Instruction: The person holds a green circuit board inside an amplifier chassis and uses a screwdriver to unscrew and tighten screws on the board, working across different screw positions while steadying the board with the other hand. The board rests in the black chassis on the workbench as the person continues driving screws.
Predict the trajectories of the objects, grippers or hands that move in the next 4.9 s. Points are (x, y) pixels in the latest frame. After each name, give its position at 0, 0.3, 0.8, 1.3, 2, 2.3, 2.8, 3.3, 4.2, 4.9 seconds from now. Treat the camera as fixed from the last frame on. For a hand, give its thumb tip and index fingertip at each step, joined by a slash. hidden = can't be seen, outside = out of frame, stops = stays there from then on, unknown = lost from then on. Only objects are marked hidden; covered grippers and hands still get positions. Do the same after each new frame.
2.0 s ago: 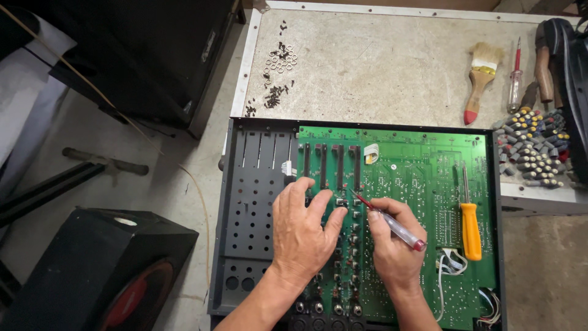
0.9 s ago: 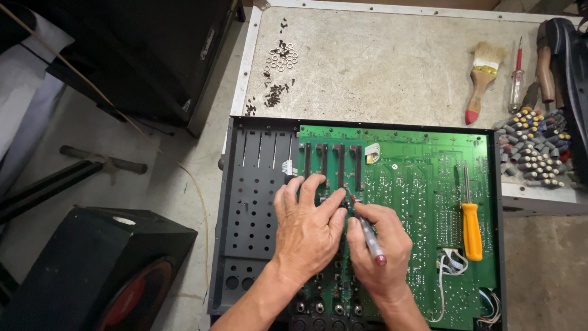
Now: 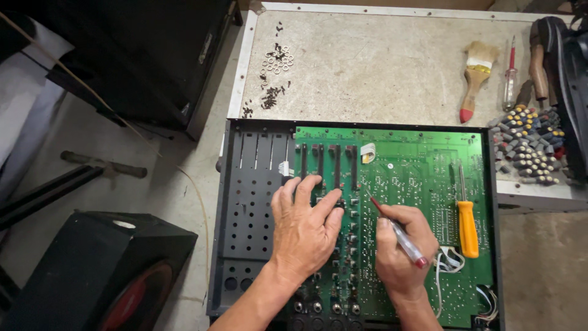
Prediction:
clear-handled tester screwdriver with red shaft: (398, 232) (388, 228) (403, 211) (392, 221) (390, 220) (393, 206) (389, 191) (415, 205) (408, 197) (408, 194)
left hand: (340, 212)/(336, 192) (340, 212)/(338, 192) (340, 211)/(331, 182) (340, 210)/(302, 173) (340, 210)/(321, 179) (340, 211)/(313, 177) (339, 212)/(305, 177) (355, 223)/(345, 191) stops
right hand: (385, 218)/(387, 208) (377, 218)/(381, 209) (391, 199)/(390, 198) (378, 211)/(384, 203) (382, 216)/(388, 205) (376, 207)/(378, 194) (371, 189)/(378, 180) (414, 198)/(414, 196) (406, 187)/(405, 192) (405, 183)/(403, 193)

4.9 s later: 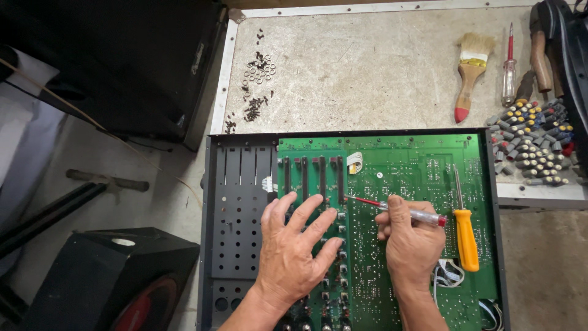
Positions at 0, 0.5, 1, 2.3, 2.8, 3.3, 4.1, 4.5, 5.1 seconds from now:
clear-handled tester screwdriver with red shaft: (399, 211) (402, 214) (372, 235) (371, 233) (349, 242) stops
left hand: (337, 243)/(331, 212) (338, 243)/(332, 212) (339, 240)/(304, 193) (337, 241)/(310, 198) (336, 238)/(325, 203) (335, 238)/(331, 205) stops
right hand: (395, 199)/(394, 209) (403, 203)/(400, 207) (360, 232)/(371, 219) (360, 228)/(366, 217) (341, 236)/(347, 227) stops

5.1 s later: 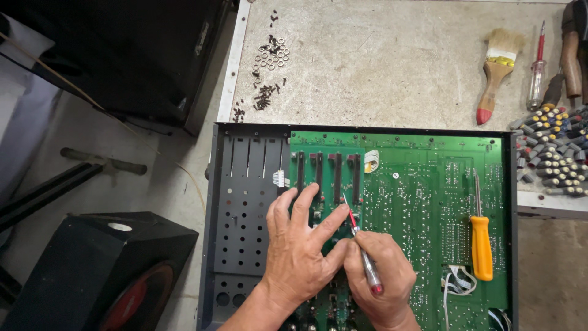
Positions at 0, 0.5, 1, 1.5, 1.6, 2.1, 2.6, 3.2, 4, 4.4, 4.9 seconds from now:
clear-handled tester screwdriver with red shaft: (362, 247) (389, 247) (419, 252) (412, 249) (412, 248) (416, 243) (418, 239) (410, 232) (411, 243) (403, 238) (403, 255)
left hand: (347, 243)/(345, 208) (350, 246)/(310, 191) (349, 247)/(315, 200) (351, 250)/(337, 218) (350, 251)/(338, 219) (349, 250)/(337, 218) (350, 251)/(338, 219) (349, 250)/(336, 220) (352, 253)/(349, 223) (352, 253)/(347, 223) (351, 252)/(336, 207)
right hand: (353, 240)/(361, 235) (382, 243)/(393, 234) (412, 242)/(419, 241) (400, 241)/(409, 237) (400, 241)/(409, 237) (401, 240)/(405, 230) (401, 237)/(406, 227) (395, 232)/(396, 223) (395, 239)/(401, 232) (390, 233)/(392, 226) (391, 249)/(403, 242)

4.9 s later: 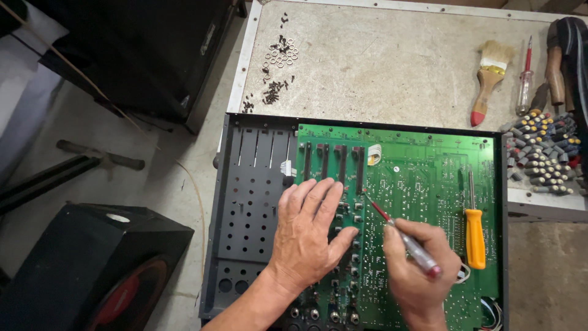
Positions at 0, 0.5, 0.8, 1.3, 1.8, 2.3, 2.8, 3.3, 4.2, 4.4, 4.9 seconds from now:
clear-handled tester screwdriver with red shaft: (401, 235) (386, 249) (347, 246) (355, 247) (350, 242) (346, 242) (346, 244) (377, 249) (400, 216) (396, 214) (394, 212)
left hand: (354, 231)/(342, 187) (352, 234)/(354, 208) (344, 234)/(351, 212) (344, 236)/(349, 213) (343, 232)/(349, 208) (344, 234)/(350, 214) (343, 234)/(350, 214) (351, 234)/(325, 188) (347, 231)/(337, 206) stops
right hand: (390, 230)/(402, 224) (373, 237)/(389, 233) (339, 241)/(347, 230) (339, 241)/(346, 232) (338, 242)/(340, 230) (335, 242)/(336, 231) (336, 242)/(336, 232) (365, 248)/(368, 229) (389, 208)/(391, 206) (384, 207)/(387, 205) (381, 207)/(384, 203)

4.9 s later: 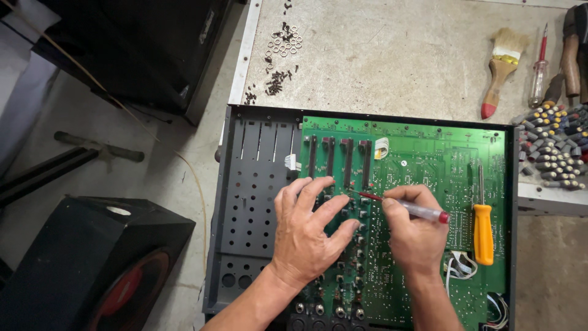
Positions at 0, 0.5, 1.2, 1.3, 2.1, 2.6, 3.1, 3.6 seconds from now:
clear-handled tester screwdriver with red shaft: (401, 205) (413, 229) (384, 230) (384, 230) (383, 229) (383, 229) (383, 228) (380, 217)
left hand: (353, 225)/(344, 199) (353, 226)/(331, 185) (351, 221)/(329, 185) (350, 220)/(327, 184) (316, 243)/(285, 215) (319, 231)/(288, 206) (343, 238)/(303, 189) (349, 227)/(316, 183)
right hand: (389, 200)/(391, 196) (400, 238)/(412, 217) (373, 263)/(376, 229) (374, 263)/(377, 231) (366, 265)/(369, 246) (366, 255)/(370, 237) (382, 243)/(394, 226) (377, 228)/(390, 209)

